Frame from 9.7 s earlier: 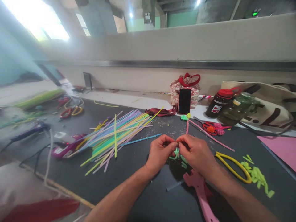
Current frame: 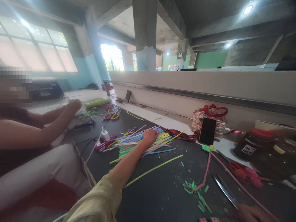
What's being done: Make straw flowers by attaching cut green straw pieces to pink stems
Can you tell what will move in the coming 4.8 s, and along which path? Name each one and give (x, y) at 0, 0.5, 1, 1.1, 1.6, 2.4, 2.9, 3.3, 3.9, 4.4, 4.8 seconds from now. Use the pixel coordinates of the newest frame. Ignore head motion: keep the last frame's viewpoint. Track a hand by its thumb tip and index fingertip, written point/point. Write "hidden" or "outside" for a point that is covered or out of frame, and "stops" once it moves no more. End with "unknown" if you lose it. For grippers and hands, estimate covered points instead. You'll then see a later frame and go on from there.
long lime-green pipe cleaner: (155, 169) (155, 169) (155, 169) (155, 169) (172, 156) (146, 163) stops
plain pink pipe cleaner: hidden (155, 130) (207, 184) (184, 220) (191, 206) (183, 213) (185, 206) (181, 202) (179, 201) (181, 192) (185, 187)
left hand: (157, 138)/(156, 134) (157, 132)/(155, 129) (199, 179)/(200, 183) (210, 210)/(214, 215) (172, 160)/(171, 162) (208, 198)/(206, 202) (190, 174)/(193, 176) (194, 180)/(196, 182) (192, 176)/(194, 179) (193, 176)/(193, 180) (194, 178)/(194, 183)

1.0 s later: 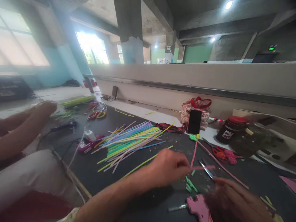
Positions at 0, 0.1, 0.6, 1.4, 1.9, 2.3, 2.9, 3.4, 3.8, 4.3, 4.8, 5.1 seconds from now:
long lime-green pipe cleaner: (146, 162) (146, 162) (162, 148) (136, 158) stops
plain pink pipe cleaner: (191, 168) (172, 203) (179, 190) (171, 197) (174, 191) (170, 189) (168, 188) (171, 180) (174, 175) (172, 177) (173, 179) (181, 190)
left hand: (185, 166)/(186, 169) (195, 190)/(198, 194) (162, 152)/(161, 154) (193, 181)/(191, 184) (178, 163)/(181, 164) (182, 167)/(183, 169) (180, 164)/(181, 166) (181, 164)/(181, 168) (181, 165)/(182, 170) (182, 164)/(181, 169) (185, 168)/(183, 175) (193, 191)/(191, 198)
right hand: (220, 191)/(211, 183) (218, 191)/(208, 183) (224, 185)/(220, 186) (250, 180)/(243, 178) (225, 186)/(219, 184) (233, 184)/(227, 183) (237, 182)/(234, 180) (240, 177)/(239, 180) (237, 177)/(235, 183) (234, 184)/(229, 183) (228, 182)/(224, 180) (222, 185)/(217, 179)

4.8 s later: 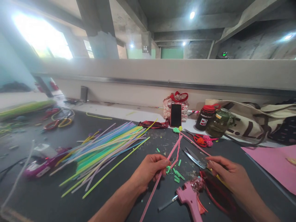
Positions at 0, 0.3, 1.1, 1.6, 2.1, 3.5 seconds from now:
plain pink pipe cleaner: (160, 175) (170, 183) (175, 197) (157, 186) (159, 184) (163, 187)
left hand: (171, 161)/(170, 167) (181, 180)/(180, 189) (189, 197)/(186, 201) (175, 172)/(172, 178) (174, 173)/(173, 178) (175, 177)/(176, 182)
right hand: (209, 163)/(206, 162) (205, 166)/(200, 163) (202, 170)/(200, 176) (217, 154)/(211, 157) (208, 161)/(206, 159) (212, 156)/(201, 155)

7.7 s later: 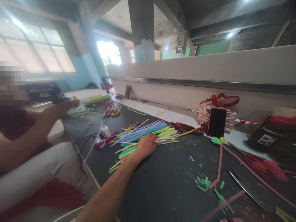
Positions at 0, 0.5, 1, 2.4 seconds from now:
left hand: (155, 144)/(159, 138) (156, 144)/(160, 137) (168, 145)/(169, 140) (184, 161)/(181, 164)

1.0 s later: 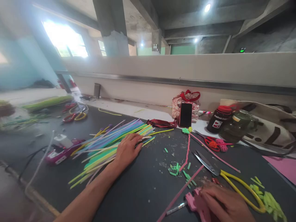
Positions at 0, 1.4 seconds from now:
left hand: (142, 143)/(144, 138) (157, 155)/(155, 158)

